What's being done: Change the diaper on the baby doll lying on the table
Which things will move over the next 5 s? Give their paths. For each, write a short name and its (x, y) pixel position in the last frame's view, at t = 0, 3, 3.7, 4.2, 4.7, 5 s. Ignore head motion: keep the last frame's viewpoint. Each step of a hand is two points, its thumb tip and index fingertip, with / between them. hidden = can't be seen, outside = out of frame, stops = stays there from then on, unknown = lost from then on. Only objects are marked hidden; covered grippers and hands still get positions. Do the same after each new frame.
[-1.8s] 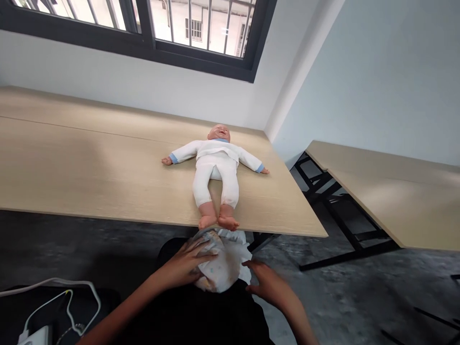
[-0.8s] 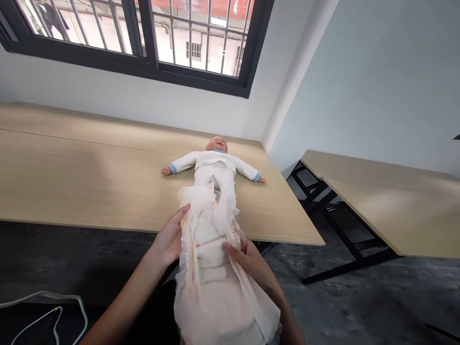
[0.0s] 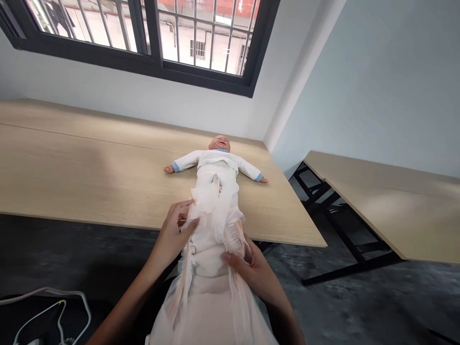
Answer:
white disposable diaper: (211, 268) hidden hidden (219, 198) stops
left hand: (202, 222)/(193, 202) (232, 133)/(244, 144) (226, 159)/(234, 171) (211, 190)/(222, 199) (210, 197)/(221, 203) (200, 199)/(205, 195)

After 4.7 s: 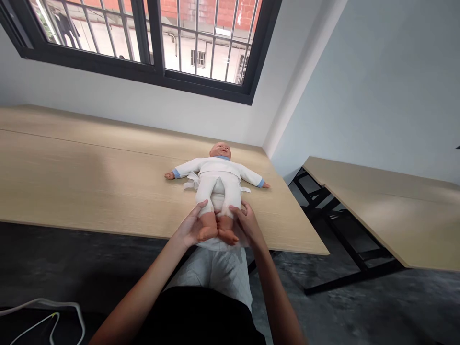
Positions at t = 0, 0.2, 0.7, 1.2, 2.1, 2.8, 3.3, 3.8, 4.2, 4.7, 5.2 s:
white disposable diaper: (218, 204) (218, 204) (215, 208) (215, 181) (217, 176) (216, 178) (217, 177) (216, 177) (217, 176) (220, 185) (219, 185)
left hand: (210, 204)/(221, 211) (201, 207)/(205, 203) (203, 197)/(200, 180) (205, 190)/(208, 183) (239, 201)/(244, 186) (234, 204)/(242, 189) (233, 203)/(240, 189) (231, 203)/(240, 191) (230, 201)/(238, 185) (216, 170)/(220, 172) (189, 187)/(185, 185)
right hand: (232, 207)/(235, 201) (246, 207)/(250, 202) (198, 252)/(203, 224) (224, 172)/(222, 175) (239, 166)/(239, 169) (241, 187)/(243, 188) (252, 179)/(257, 177) (234, 175)/(234, 170) (236, 175)/(232, 169) (232, 178)/(233, 169) (232, 177)/(233, 169)

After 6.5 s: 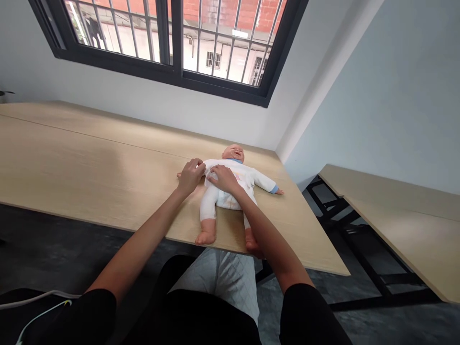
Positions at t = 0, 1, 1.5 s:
left hand: (202, 170)/(205, 174) (220, 182)/(222, 175) (219, 185)/(225, 173)
right hand: (209, 179)/(209, 176) (214, 176)/(208, 176) (234, 177)/(234, 175)

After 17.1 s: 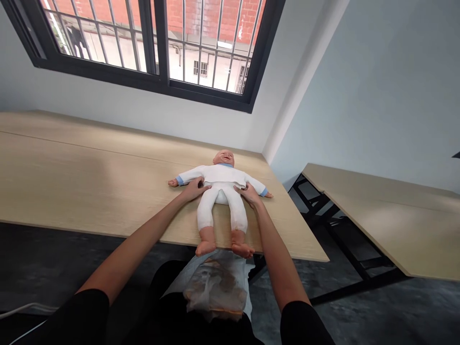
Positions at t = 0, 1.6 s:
white disposable diaper: (216, 290) (227, 284)
left hand: (211, 187)/(203, 186) (219, 301)/(236, 300)
right hand: (233, 187)/(236, 182) (296, 248)/(293, 246)

